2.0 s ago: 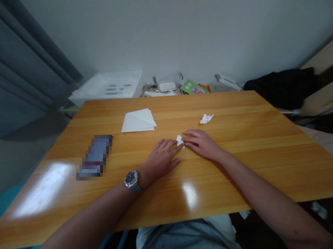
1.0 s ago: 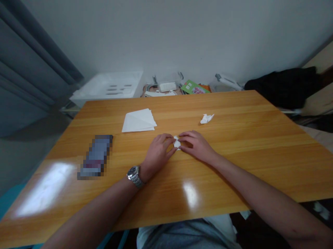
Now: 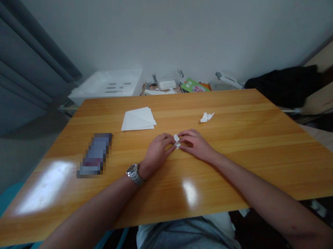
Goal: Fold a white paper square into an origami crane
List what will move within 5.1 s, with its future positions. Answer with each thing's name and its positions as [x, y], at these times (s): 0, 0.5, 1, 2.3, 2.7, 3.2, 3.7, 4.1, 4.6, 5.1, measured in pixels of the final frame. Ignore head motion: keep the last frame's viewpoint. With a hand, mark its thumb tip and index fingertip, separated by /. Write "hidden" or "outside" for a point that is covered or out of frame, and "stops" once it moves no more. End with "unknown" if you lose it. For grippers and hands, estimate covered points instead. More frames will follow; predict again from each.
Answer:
left hand: [176, 146]/[176, 144] [176, 147]/[177, 145] [174, 151]/[180, 146] [173, 155]/[179, 148] [175, 158]/[180, 150] [176, 159]/[181, 150] [174, 157]/[178, 149] [174, 153]/[176, 145] [174, 150]/[175, 147] [174, 147]/[173, 147]
right hand: [179, 146]/[178, 144] [180, 145]/[178, 146] [180, 149]/[176, 148] [184, 151]/[178, 148] [184, 151]/[178, 148] [185, 151]/[179, 147] [186, 147]/[179, 141] [184, 146]/[180, 145] stops

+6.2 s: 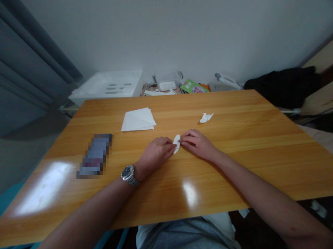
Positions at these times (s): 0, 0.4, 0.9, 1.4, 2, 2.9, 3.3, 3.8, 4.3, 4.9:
left hand: [175, 150]/[176, 148] [175, 146]/[173, 143] [174, 147]/[172, 141] [175, 147]/[172, 141] [175, 147]/[174, 142] [175, 147]/[174, 147] [175, 146]/[173, 148] [176, 148]/[175, 148] [173, 151]/[176, 149] [174, 153]/[177, 145]
right hand: [183, 143]/[179, 143] [179, 148]/[177, 145] [177, 149]/[177, 142] [178, 149]/[177, 142] [178, 148]/[179, 143] [179, 145]/[181, 147] [179, 147]/[179, 146] [180, 147]/[179, 147] [181, 149]/[177, 149] [182, 149]/[176, 144]

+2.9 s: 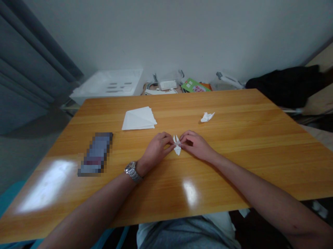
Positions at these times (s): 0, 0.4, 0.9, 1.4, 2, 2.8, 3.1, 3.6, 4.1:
right hand: [179, 144]/[182, 146] [180, 146]/[179, 145] [180, 147]/[179, 146] [181, 148]/[177, 148] [183, 148]/[176, 143] [181, 151]/[175, 146] stops

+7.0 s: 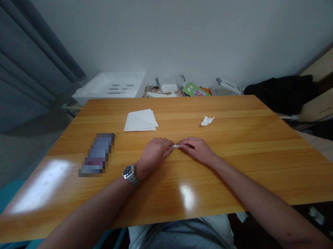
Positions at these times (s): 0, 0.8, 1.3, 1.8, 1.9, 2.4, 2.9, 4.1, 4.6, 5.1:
partly folded white paper crane: [176, 147] [180, 142] [177, 149] [177, 150] [177, 150] [177, 149] [178, 149] [182, 144] [184, 146] [184, 146]
right hand: [181, 146]/[177, 147] [180, 146]/[180, 145] [178, 152]/[180, 153] [178, 154]/[180, 154] [178, 153]/[180, 154] [179, 152]/[180, 153] [178, 151]/[179, 152] [180, 147]/[182, 151] stops

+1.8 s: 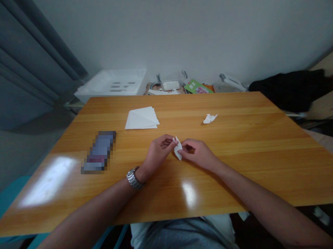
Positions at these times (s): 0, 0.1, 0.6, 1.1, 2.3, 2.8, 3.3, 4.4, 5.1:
partly folded white paper crane: [178, 148] [178, 148] [178, 148] [180, 147] [183, 142] [185, 144] [185, 144] [187, 142] [186, 146]
right hand: [179, 152]/[181, 152] [179, 152]/[181, 152] [180, 151]/[181, 151] [179, 150]/[180, 151] [182, 146]/[183, 149] [181, 148]/[182, 150] [181, 147]/[183, 150] [183, 146]/[183, 146] [182, 148]/[182, 148]

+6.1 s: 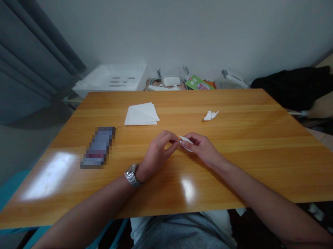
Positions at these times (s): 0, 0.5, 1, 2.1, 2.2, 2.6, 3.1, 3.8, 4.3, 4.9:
partly folded white paper crane: [186, 142] [187, 140] [187, 140] [187, 140] [188, 140] [189, 140] [186, 141] [179, 139] [178, 136] [181, 137]
left hand: [178, 143]/[178, 144] [179, 143]/[177, 143] [181, 143]/[177, 142] [181, 142]/[176, 140] [181, 143]/[177, 142] [182, 144]/[179, 144] [180, 141]/[176, 141] [175, 135]/[173, 139] [172, 133]/[170, 137] [173, 134]/[179, 133]

